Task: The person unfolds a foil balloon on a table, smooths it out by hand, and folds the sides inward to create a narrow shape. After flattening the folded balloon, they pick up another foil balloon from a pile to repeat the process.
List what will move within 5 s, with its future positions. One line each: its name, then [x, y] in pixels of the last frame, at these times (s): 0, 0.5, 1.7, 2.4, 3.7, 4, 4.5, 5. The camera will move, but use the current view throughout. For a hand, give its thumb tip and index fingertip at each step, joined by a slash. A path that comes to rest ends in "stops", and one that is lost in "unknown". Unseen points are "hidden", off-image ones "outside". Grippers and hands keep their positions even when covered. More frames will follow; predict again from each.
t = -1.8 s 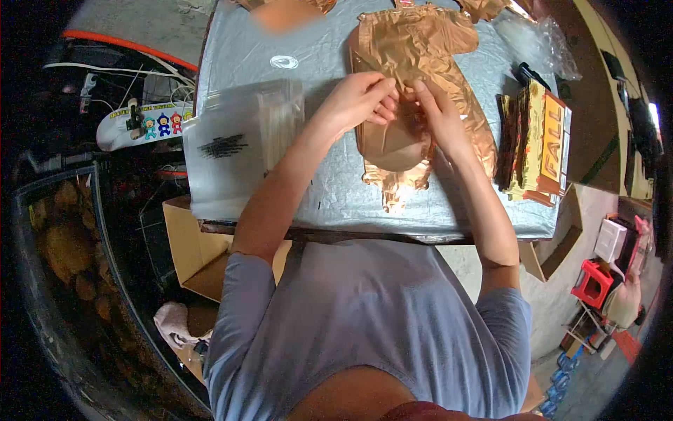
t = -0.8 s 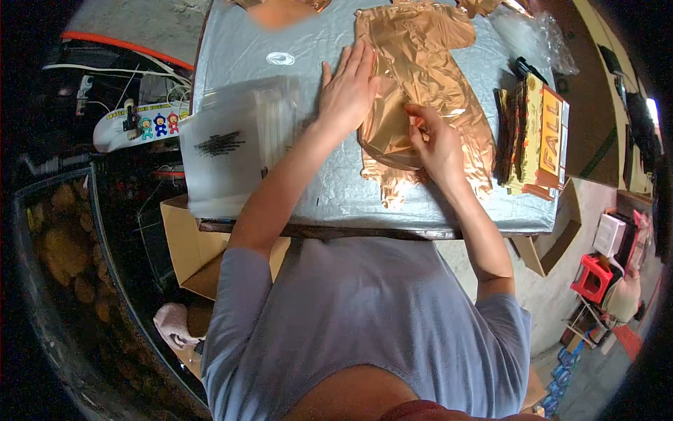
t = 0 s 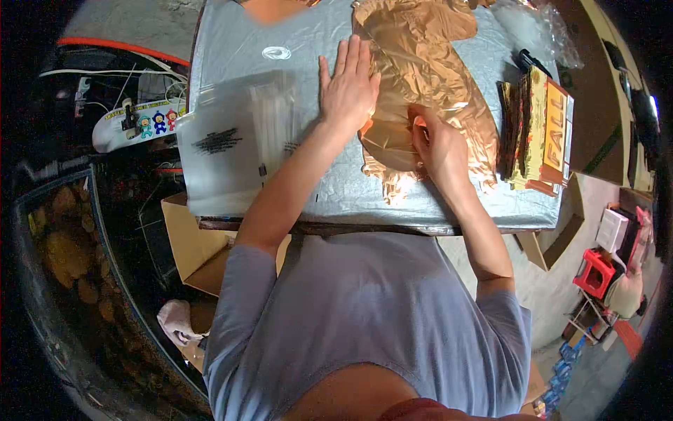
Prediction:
copper foil balloon: [408, 86] [408, 86] [418, 81] [426, 86] [417, 92] stops
right hand: [418, 128]/[416, 109] [401, 136]/[401, 106] [381, 157]/[382, 114] [381, 157]/[382, 114] [478, 88]/[495, 86] [475, 84]/[489, 83] [474, 80]/[480, 88] [487, 74]/[471, 83]

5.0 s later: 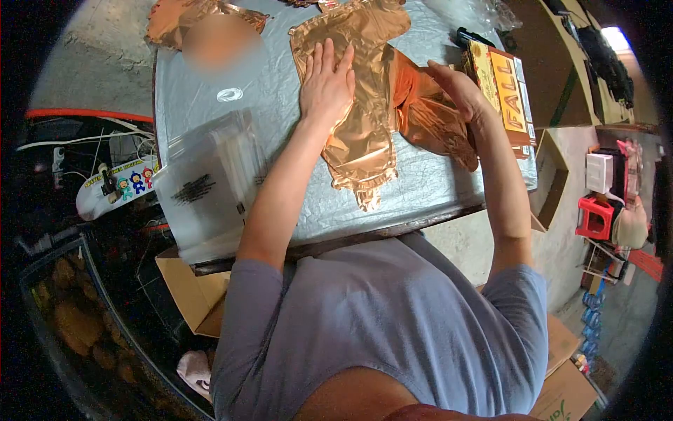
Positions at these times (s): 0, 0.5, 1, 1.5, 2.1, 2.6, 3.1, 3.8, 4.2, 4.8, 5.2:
right hand: [425, 63]/[415, 75] [422, 101]/[419, 83] [405, 90]/[400, 75] [438, 84]/[422, 73] [420, 82]/[413, 76] [398, 55]/[400, 40] [405, 32]/[393, 34] [381, 22]/[382, 17] [358, 32]/[353, 11] [369, 25]/[354, 18] [397, 29]/[388, 14]

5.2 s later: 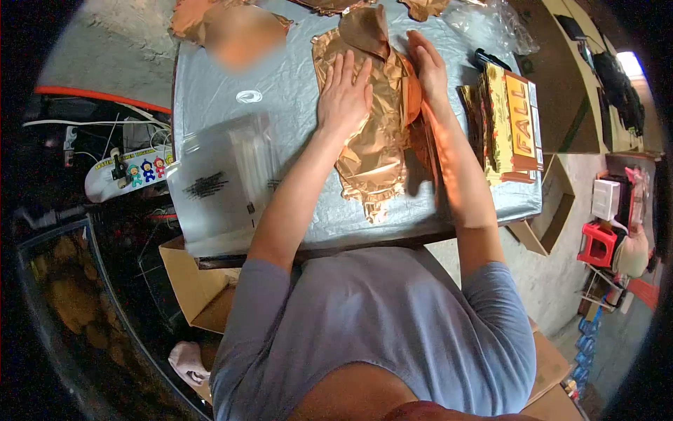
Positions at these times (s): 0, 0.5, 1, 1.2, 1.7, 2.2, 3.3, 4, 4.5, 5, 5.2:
right hand: [417, 46]/[409, 31] [374, 47]/[370, 36] [382, 45]/[378, 29] [369, 55]/[367, 34] [363, 56]/[365, 37] [363, 61]/[364, 37] [387, 47]/[379, 30] [372, 94]/[378, 63] [374, 98]/[373, 66] [373, 98]/[373, 67] [369, 99]/[372, 69]

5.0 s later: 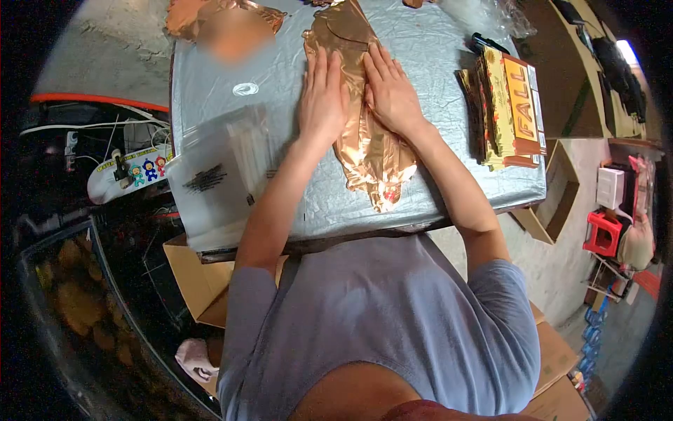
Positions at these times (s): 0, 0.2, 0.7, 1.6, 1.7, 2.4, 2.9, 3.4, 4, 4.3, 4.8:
left hand: [344, 83]/[335, 54] [352, 90]/[341, 60] [353, 92]/[343, 65] [368, 113]/[358, 77] [369, 113]/[359, 77] [367, 114]/[357, 80] [367, 113]/[358, 80] [341, 96]/[336, 70] [348, 116]/[337, 83] [348, 112]/[336, 79] [351, 101]/[333, 67]

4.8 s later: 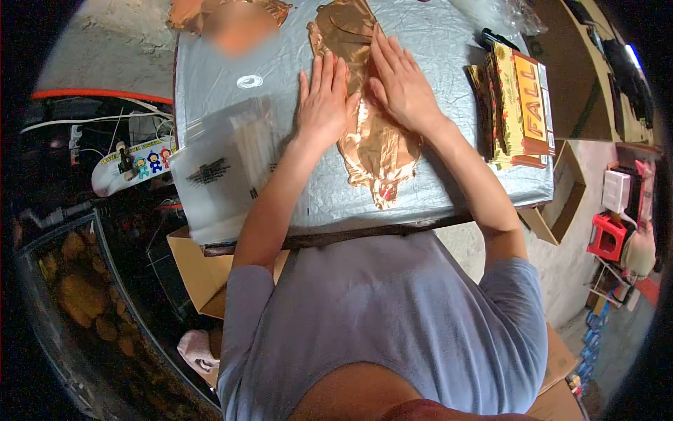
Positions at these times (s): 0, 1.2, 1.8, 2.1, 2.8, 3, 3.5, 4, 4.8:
left hand: [358, 94]/[339, 59] [381, 69]/[392, 45] [379, 45]/[386, 20] [378, 45]/[381, 18] [378, 37]/[377, 11] unknown
right hand: [372, 84]/[375, 46] [362, 106]/[369, 75] [362, 108]/[367, 67] unknown

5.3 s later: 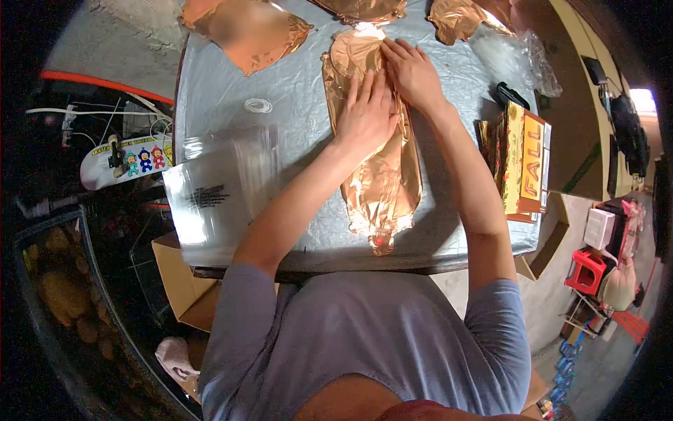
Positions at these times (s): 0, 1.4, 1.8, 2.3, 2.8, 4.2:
copper foil balloon: [374, 131] [374, 132] [375, 135] [375, 136] [377, 141] [367, 156]
left hand: [397, 117]/[385, 84] [391, 116]/[383, 79] [391, 107]/[396, 74] [387, 104]/[393, 73] [343, 106]/[336, 71] [332, 182]/[331, 143]
right hand: [389, 64]/[385, 43] [401, 112]/[399, 83] [400, 113]/[399, 83] [400, 118]/[401, 87] [416, 165]/[418, 129] [425, 220]/[408, 189]

